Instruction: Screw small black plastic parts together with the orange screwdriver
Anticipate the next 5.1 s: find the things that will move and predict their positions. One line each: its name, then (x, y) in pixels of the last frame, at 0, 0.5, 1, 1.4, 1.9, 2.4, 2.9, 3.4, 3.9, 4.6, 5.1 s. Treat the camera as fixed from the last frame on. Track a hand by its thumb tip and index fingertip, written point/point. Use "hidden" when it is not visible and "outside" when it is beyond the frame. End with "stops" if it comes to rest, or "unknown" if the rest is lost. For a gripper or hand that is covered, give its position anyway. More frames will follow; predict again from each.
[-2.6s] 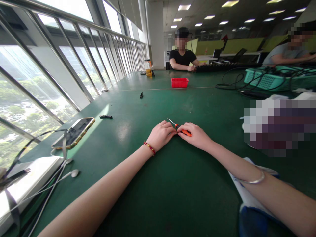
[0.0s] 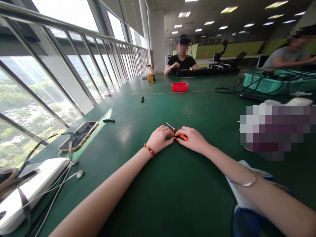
orange and black screwdriver: (177, 132) (177, 132) (180, 131) (179, 131) (199, 118) (198, 117) (178, 130) (180, 128) (193, 121) (191, 123) (190, 123)
small black plastic part: (175, 137) (174, 137) (175, 136) (175, 139) (171, 139) (172, 139) (174, 137) (174, 136) (173, 136) (116, 132) (116, 134)
left hand: (174, 138)/(173, 139) (174, 137)/(174, 137) (173, 135)/(172, 135) (175, 144)/(175, 144) (175, 146)/(174, 143) (174, 144)/(174, 144) (173, 142)/(174, 141) (173, 141)/(174, 139) (173, 141)/(174, 140) (116, 136)/(115, 136) (115, 133)/(112, 134)
right hand: (178, 139)/(176, 138) (177, 139)/(176, 138) (179, 140)/(177, 135) (177, 139)/(175, 135) (194, 122)/(195, 122) (196, 123)/(195, 123) (179, 141)/(176, 138) (181, 134)/(178, 134) (196, 125)/(192, 124) (193, 127)/(190, 126) (193, 128)/(190, 126)

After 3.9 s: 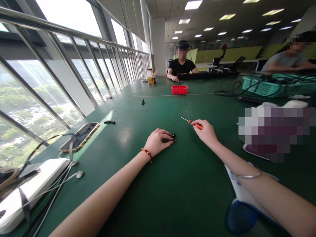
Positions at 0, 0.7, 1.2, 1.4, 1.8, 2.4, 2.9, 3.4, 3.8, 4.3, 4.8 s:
orange and black screwdriver: (193, 123) (190, 125) (190, 125) (190, 126) (190, 125) (190, 120) (228, 128) (189, 107) (181, 116) (180, 118) (178, 119)
small black plastic part: (172, 138) (116, 133) (117, 135) (116, 135) (117, 135) (128, 136) (157, 140) (170, 137) stops
left hand: (173, 142)/(173, 141) (116, 137)/(115, 137) (116, 134)/(113, 135) (116, 134)/(113, 135) (116, 135)/(113, 135) (131, 136)/(130, 136) (161, 140)/(162, 141) (173, 138)/(173, 137) stops
right hand: (195, 127)/(191, 126) (193, 129)/(189, 127) (193, 129)/(189, 128) (193, 130)/(189, 128) (192, 130)/(189, 128) (194, 124)/(190, 122) (232, 137)/(226, 132) (190, 95)/(193, 99) (178, 106)/(183, 109) (177, 108)/(181, 111) (175, 109)/(177, 109)

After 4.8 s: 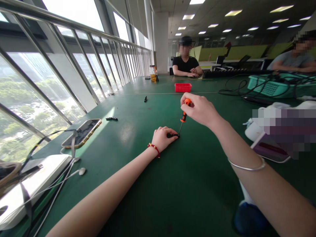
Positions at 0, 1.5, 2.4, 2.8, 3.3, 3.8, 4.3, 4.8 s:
right hand: (182, 106)/(183, 107) (181, 105)/(186, 111) (182, 106)/(186, 111) (183, 105)/(187, 112) (184, 106)/(187, 111) (184, 107)/(186, 109) (182, 105)/(188, 113) (185, 106)/(186, 109)

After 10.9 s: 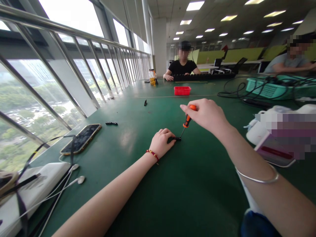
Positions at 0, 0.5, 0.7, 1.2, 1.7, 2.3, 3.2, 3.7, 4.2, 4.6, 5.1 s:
orange and black screwdriver: (187, 123) (186, 123) (185, 124) (182, 124) (182, 124) stops
right hand: (183, 108)/(189, 117) (184, 114)/(186, 113) (180, 111)/(187, 117) (182, 112)/(183, 117) (181, 113)/(183, 117) (177, 111)/(183, 116) (179, 112)/(182, 115) (179, 116)/(180, 112) (175, 115)/(180, 116) (175, 116)/(179, 111) (174, 113)/(180, 115)

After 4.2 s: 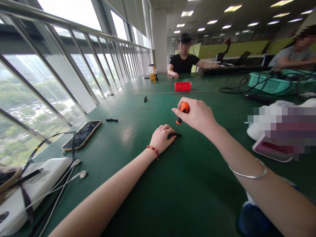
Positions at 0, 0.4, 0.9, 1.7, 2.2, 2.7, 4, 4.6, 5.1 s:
orange and black screwdriver: (180, 120) (180, 120) (181, 121) (180, 121) (179, 121) (178, 120) (185, 129) (182, 129) (182, 130)
right hand: (175, 110)/(180, 112) (174, 112)/(179, 107) (174, 109)/(180, 110) (173, 108)/(181, 112) (175, 112)/(178, 109) (176, 112)/(179, 107) (183, 138)/(182, 134) (182, 138)/(181, 135) (182, 138)/(180, 136)

